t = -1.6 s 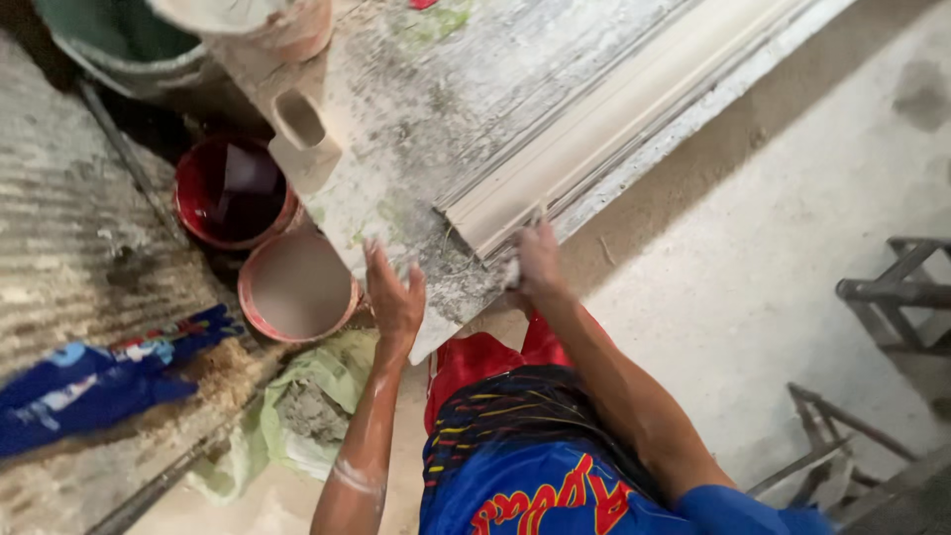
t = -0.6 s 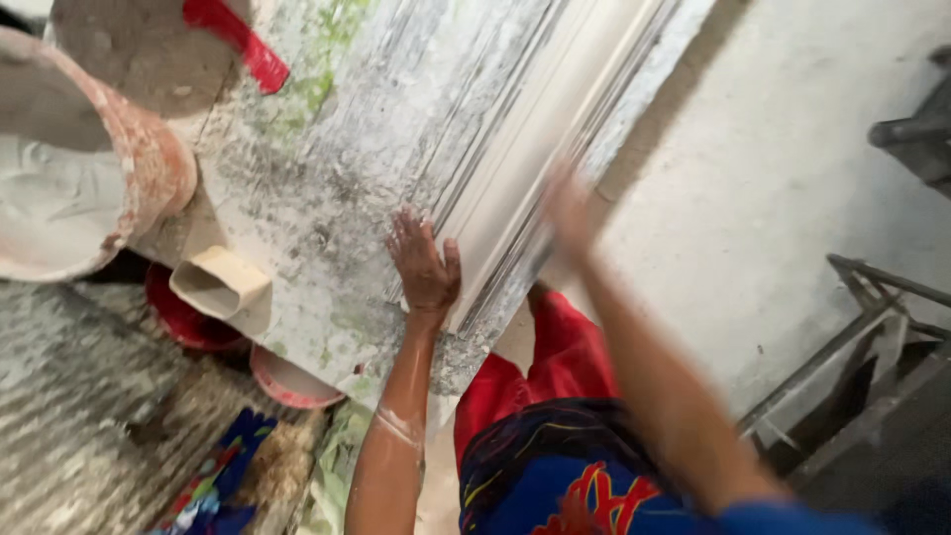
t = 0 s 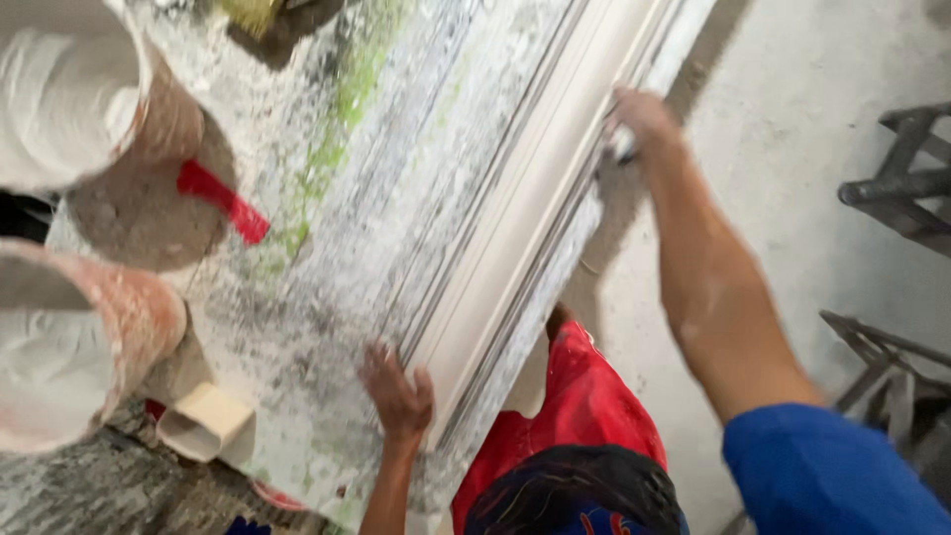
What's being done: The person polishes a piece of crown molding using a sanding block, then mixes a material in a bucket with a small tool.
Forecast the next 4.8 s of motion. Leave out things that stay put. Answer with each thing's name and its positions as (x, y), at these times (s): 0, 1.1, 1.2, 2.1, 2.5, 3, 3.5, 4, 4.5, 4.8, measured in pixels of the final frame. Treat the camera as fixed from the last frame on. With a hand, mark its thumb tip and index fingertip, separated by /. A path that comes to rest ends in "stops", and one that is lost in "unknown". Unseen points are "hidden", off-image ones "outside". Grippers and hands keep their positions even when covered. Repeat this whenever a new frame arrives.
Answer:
small plaster-covered scraper knife: (620, 137) outside outside outside outside outside outside outside outside outside
left hand: (425, 374)/(392, 352) (553, 159)/(520, 123) (555, 151)/(519, 117) outside outside outside outside outside outside outside
right hand: (604, 90)/(615, 99) outside outside outside outside outside outside outside outside outside

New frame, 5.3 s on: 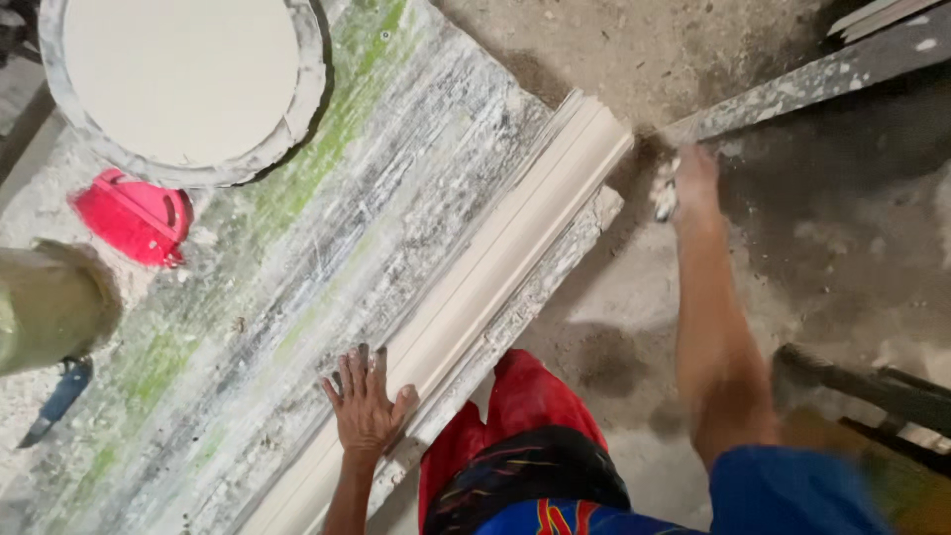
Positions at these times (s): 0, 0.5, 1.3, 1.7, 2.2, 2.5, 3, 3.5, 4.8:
small plaster-covered scraper knife: (666, 190) (529, 296) (480, 383) (460, 387) (642, 179) (698, 189) (662, 140) (663, 136) (644, 112)
left hand: (409, 388)/(379, 352) (403, 390)/(370, 356) (402, 389)/(364, 356) (400, 388)/(360, 356) (397, 381)/(365, 349) (460, 261)/(416, 249) (582, 130)/(549, 115) stops
right hand: (668, 146)/(675, 149) (537, 247)/(543, 243) (478, 358)/(482, 343) (467, 352)/(483, 337) (646, 140)/(639, 149) (681, 154)/(670, 145) (679, 133)/(655, 151) (680, 136)/(661, 150) (652, 108)/(645, 144)

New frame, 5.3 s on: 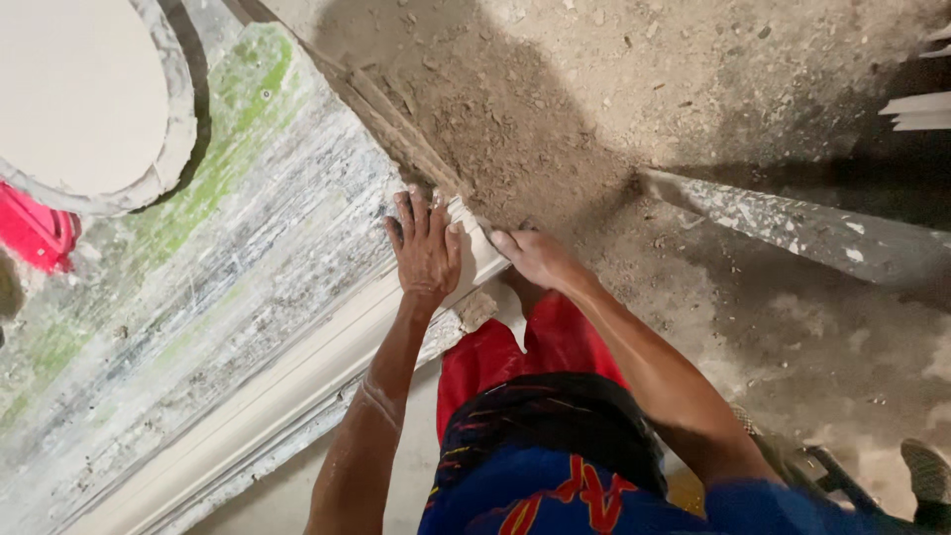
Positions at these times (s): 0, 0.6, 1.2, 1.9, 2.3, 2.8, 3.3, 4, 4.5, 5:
small plaster-covered scraper knife: (493, 233) (542, 245) (479, 215) (341, 310) (466, 220) (579, 154) (406, 301) (332, 331) (435, 256) (415, 262)
left hand: (456, 234)/(443, 208) (451, 236)/(431, 202) (448, 234)/(423, 199) (293, 339)/(267, 334) (280, 348)/(253, 337) (285, 346)/(252, 339) (298, 359)/(267, 342) (280, 388)/(249, 362) (291, 378)/(260, 356) (292, 380)/(262, 357)
right hand: (497, 243)/(507, 264) (538, 259)/(532, 260) (491, 217)/(491, 234) (362, 320)/(353, 309) (482, 279)/(500, 257) (596, 194)/(609, 166) (386, 270)/(407, 253) (334, 297)/(352, 293) (417, 226)/(436, 222) (402, 234)/(418, 230)

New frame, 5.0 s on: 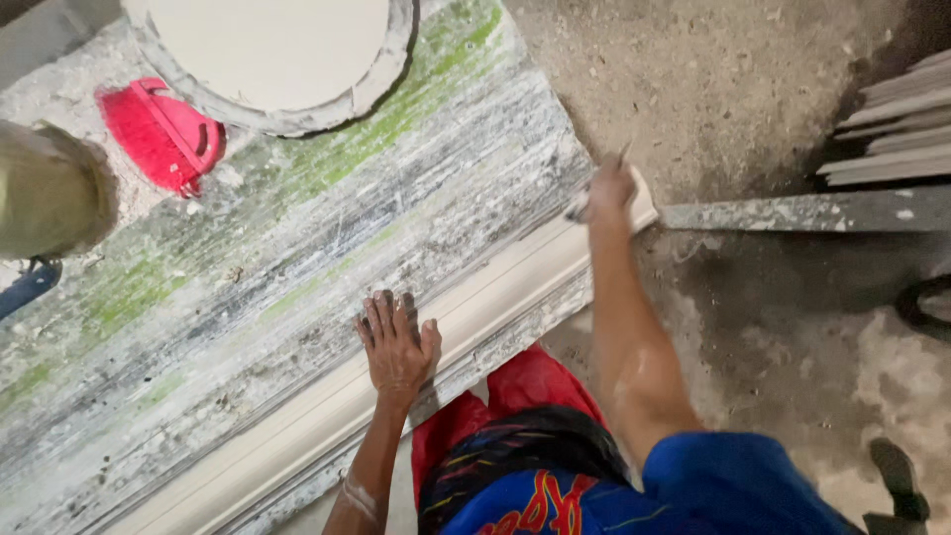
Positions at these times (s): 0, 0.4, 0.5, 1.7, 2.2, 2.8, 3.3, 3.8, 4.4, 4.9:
small plaster-covered scraper knife: (591, 196) (569, 215) (517, 259) (547, 232) (740, 110) (494, 262) (439, 298) (439, 302) (430, 310) (124, 528)
left hand: (427, 329)/(397, 303) (428, 329)/(397, 305) (428, 327)/(397, 303) (439, 330)/(399, 296) (422, 328)/(382, 307) (289, 413)/(250, 441) (284, 417)/(247, 449) (296, 411)/(261, 446) outside outside
right hand: (601, 161)/(589, 172) (601, 174)/(575, 185) (555, 214)/(536, 225) (557, 234)/(541, 225) (726, 140)/(721, 118) (511, 270)/(495, 260) (456, 310)/(444, 295) (457, 314)/(450, 298) (437, 322)/(423, 305) outside/(148, 510)

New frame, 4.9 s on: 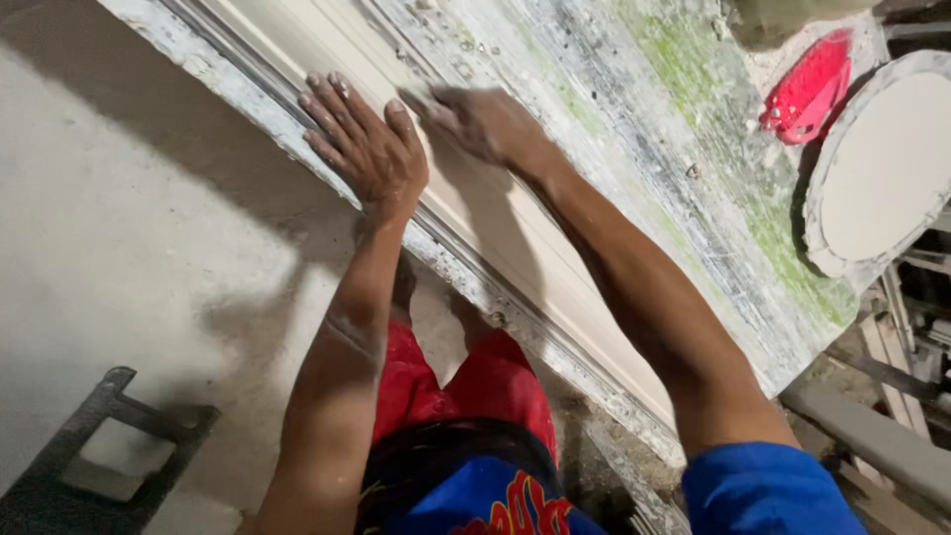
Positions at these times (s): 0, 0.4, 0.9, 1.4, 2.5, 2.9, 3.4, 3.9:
small plaster-covered scraper knife: (426, 101) (539, 221) (560, 245) outside (441, 124) outside outside hidden
left hand: (391, 108)/(333, 82) (391, 105)/(332, 80) (385, 106)/(333, 79) (395, 113)/(340, 81) outside outside outside outside
right hand: (434, 125)/(433, 117) (553, 242)/(544, 217) (559, 255)/(558, 232) outside (437, 128)/(450, 122) outside outside unknown

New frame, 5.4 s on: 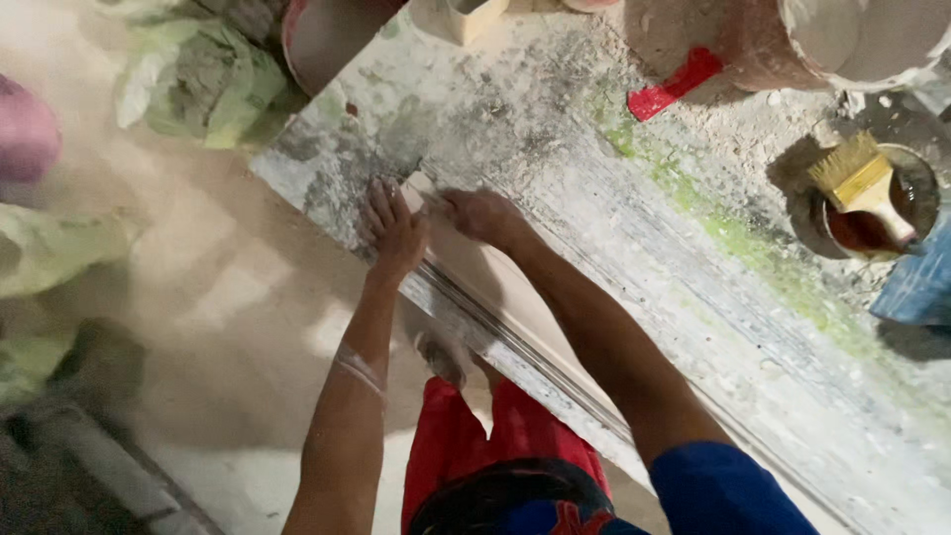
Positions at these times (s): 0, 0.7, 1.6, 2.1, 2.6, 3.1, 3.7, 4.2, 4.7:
small plaster-covered scraper knife: (435, 201) (425, 180) (596, 310) (491, 216) (431, 167) (382, 135) (367, 122) (267, 137) (367, 81)
left hand: (432, 205)/(393, 178) (440, 239)/(399, 191) (438, 244)/(399, 196) (437, 248)/(391, 197) (430, 250)/(399, 207) (286, 130)/(277, 110) (258, 113)/(285, 131) (252, 130)/(289, 152) (287, 117)/(305, 137)
right hand: (443, 216)/(441, 204) (435, 208)/(439, 199) (582, 332)/(591, 325) (487, 249)/(495, 238) (431, 191)/(443, 194) (381, 163)/(387, 143) (349, 141)/(366, 162) (268, 151)/(280, 168) (351, 98)/(363, 113)

